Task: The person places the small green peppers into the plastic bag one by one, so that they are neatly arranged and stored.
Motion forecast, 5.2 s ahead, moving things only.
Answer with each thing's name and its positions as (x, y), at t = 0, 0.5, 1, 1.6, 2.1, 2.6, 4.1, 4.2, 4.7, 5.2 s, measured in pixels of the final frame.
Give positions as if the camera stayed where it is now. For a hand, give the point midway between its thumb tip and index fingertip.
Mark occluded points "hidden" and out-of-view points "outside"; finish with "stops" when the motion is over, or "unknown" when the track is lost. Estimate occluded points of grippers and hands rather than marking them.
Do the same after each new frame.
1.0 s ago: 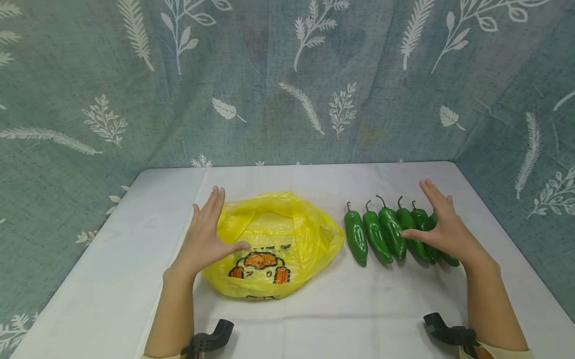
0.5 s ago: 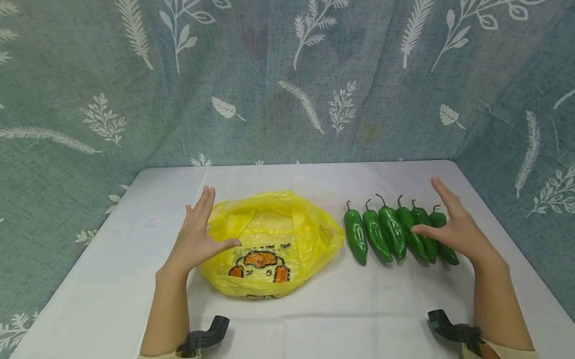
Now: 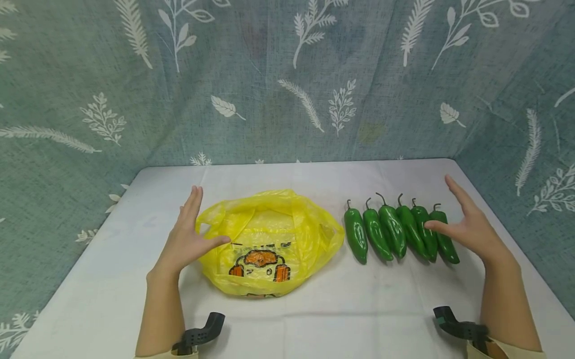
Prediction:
green pepper: (444, 236) (444, 236) (444, 236) (444, 236) (444, 236) (444, 236) (464, 221) (464, 219) (460, 212) (425, 208)
left hand: (205, 213) (193, 212) (189, 216) (193, 223) (201, 228) (205, 230) stops

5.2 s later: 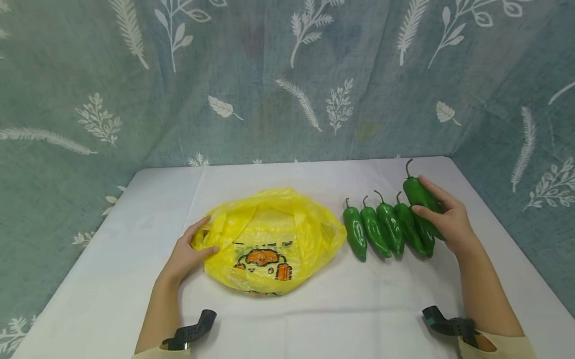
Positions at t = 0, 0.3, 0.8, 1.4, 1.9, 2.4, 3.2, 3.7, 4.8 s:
green pepper: (424, 204) (401, 201) (365, 197) (320, 198) (290, 200) (275, 209) (271, 216) stops
right hand: (405, 191) (381, 190) (343, 190) (300, 193) (271, 201) (258, 209) (256, 215) (257, 211) (250, 209)

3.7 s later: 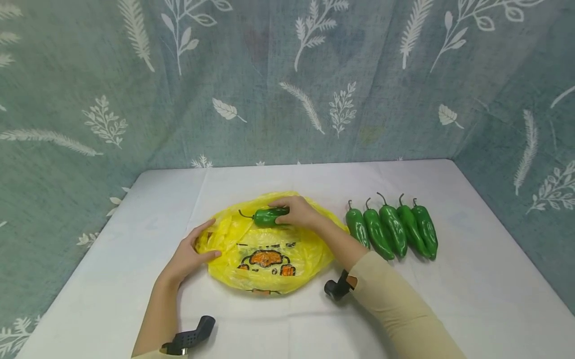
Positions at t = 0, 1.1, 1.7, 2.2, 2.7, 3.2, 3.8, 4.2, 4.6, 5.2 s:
right hand: (260, 213) (255, 210) (277, 204) (292, 199) (312, 194) (330, 188) (356, 191) (372, 197) (392, 199) (411, 201)

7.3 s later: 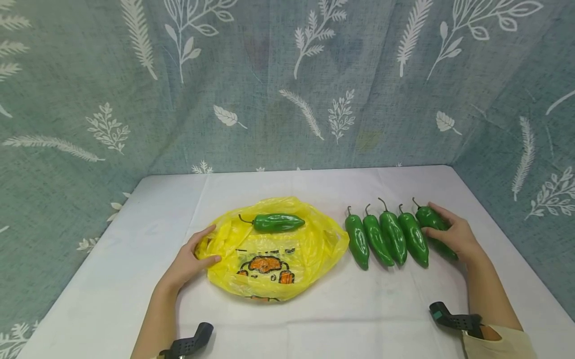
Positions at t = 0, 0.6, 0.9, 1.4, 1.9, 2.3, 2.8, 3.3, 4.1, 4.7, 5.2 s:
green pepper: (437, 230) (433, 225) (427, 225) (408, 223) (389, 221) (374, 218) (358, 217) (334, 220) (296, 225) (277, 228) (273, 233)
right hand: (413, 215) (409, 212) (402, 212) (382, 214) (362, 213) (349, 212) (331, 212) (308, 217) (272, 225) (257, 229) (255, 233)

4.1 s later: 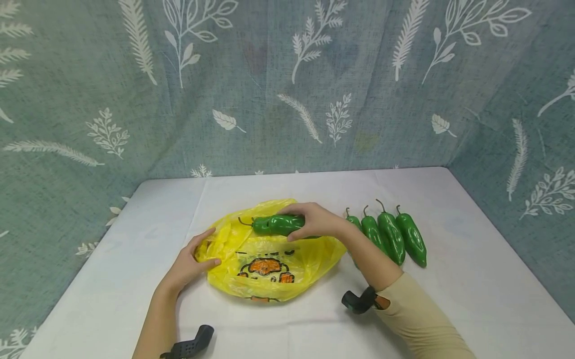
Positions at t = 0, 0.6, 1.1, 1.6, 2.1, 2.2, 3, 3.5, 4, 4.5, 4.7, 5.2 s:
green pepper: (296, 226) (277, 230) (273, 235) stops
right hand: (271, 227) (257, 231) (254, 235) (254, 237) (256, 233) (256, 232) (270, 229) (284, 225) (297, 221) (313, 217) (321, 215) (339, 213)

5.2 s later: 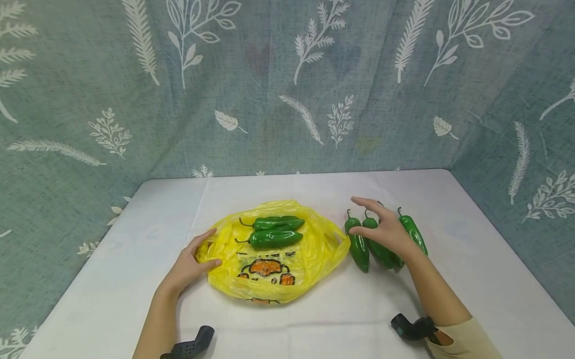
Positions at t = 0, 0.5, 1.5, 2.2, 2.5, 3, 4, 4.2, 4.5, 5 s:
green pepper: (414, 236) (414, 236) (414, 236) (413, 239) (419, 235) (420, 235) (419, 224) (416, 223) (408, 222) (391, 222)
right hand: (340, 215) (363, 211) (395, 216) (396, 223) (398, 224) (399, 224) (401, 215) (397, 214) (389, 215) (372, 218)

